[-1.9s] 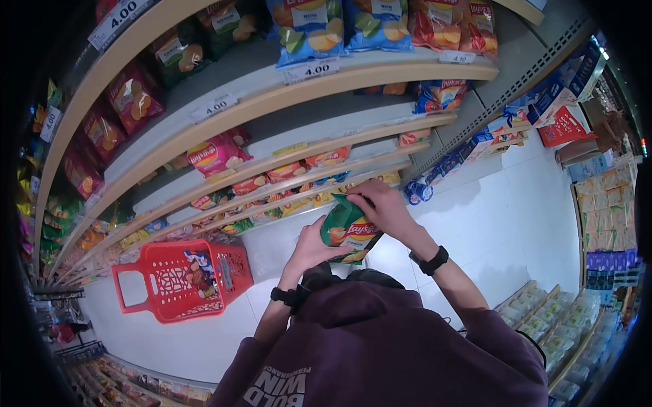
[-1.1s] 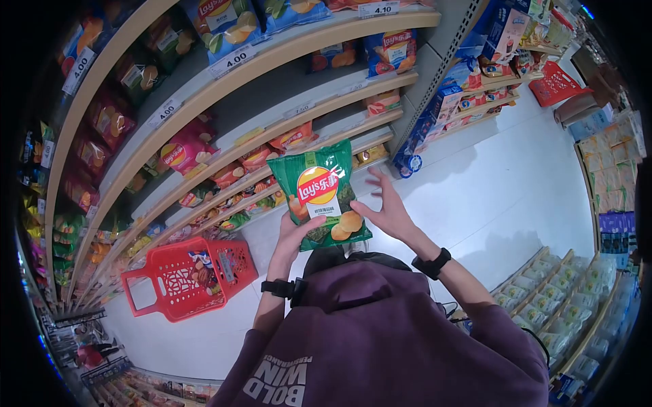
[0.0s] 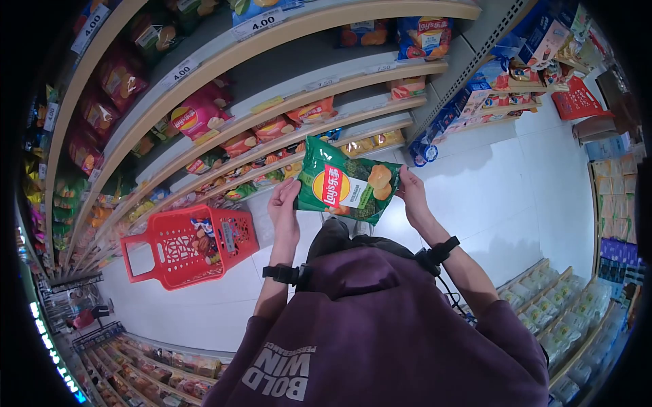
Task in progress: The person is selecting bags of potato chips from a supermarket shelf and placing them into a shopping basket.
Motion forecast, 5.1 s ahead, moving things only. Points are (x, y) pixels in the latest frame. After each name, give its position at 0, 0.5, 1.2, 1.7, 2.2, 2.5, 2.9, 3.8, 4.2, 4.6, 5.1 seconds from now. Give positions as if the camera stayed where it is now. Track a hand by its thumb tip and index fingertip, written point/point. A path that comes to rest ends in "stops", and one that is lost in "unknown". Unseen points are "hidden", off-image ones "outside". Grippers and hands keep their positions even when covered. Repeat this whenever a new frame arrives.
green Lay's potato chip bag: (346, 187) (348, 206) (350, 199) (337, 194) (311, 190) (318, 196) (339, 171) (263, 171) (206, 187) (231, 197) (219, 194)
left hand: (298, 185)/(295, 179) (305, 185)/(303, 183) (303, 176)/(303, 176) (285, 173)/(292, 176) (293, 178)/(294, 178) (338, 194)/(336, 189) (301, 165)/(269, 143) (255, 204)/(256, 183) (197, 214)/(201, 193) (212, 215)/(225, 206) (199, 212)/(212, 204)
right hand: (403, 167)/(388, 174) (399, 179)/(393, 183) (400, 173)/(396, 176) (388, 174)/(385, 179) (371, 200)/(375, 184) (342, 214)/(348, 171) (347, 179)/(358, 153) (272, 163)/(286, 149) (210, 183)/(225, 170) (234, 193)/(252, 189) (225, 194)/(240, 188)

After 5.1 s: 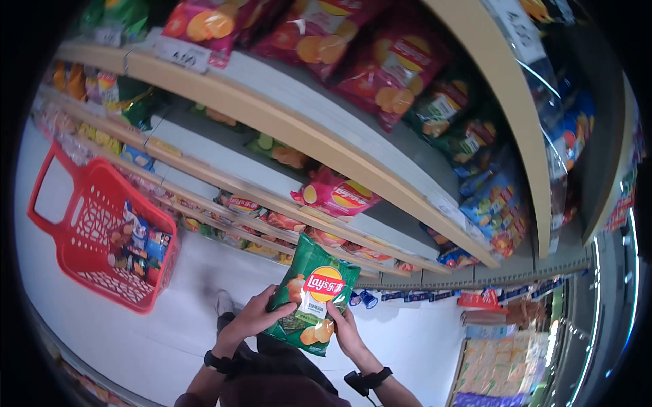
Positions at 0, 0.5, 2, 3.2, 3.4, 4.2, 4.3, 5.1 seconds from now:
green Lay's potato chip bag: (316, 296) (346, 290) (323, 344) outside outside (336, 385) (331, 378) (307, 357)
left hand: (295, 307)/(288, 295) (316, 327)/(309, 291) (308, 362)/(296, 351) outside outside (334, 405)/(324, 396) (331, 398)/(321, 390) (312, 378)/(301, 372)
right hand: (330, 304)/(326, 297) (370, 306)/(373, 282) (335, 371)/(330, 337) outside/(353, 397) outside/(346, 398) (351, 399)/(343, 379) (345, 392)/(339, 373) (324, 371)/(321, 357)

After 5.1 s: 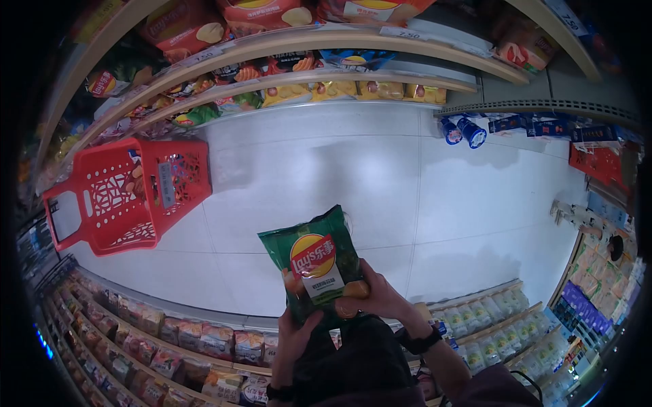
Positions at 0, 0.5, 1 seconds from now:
green Lay's potato chip bag: (317, 270) (312, 270) (304, 277)
right hand: (341, 302)/(346, 266) (337, 305)/(342, 266) (331, 313)/(338, 273)

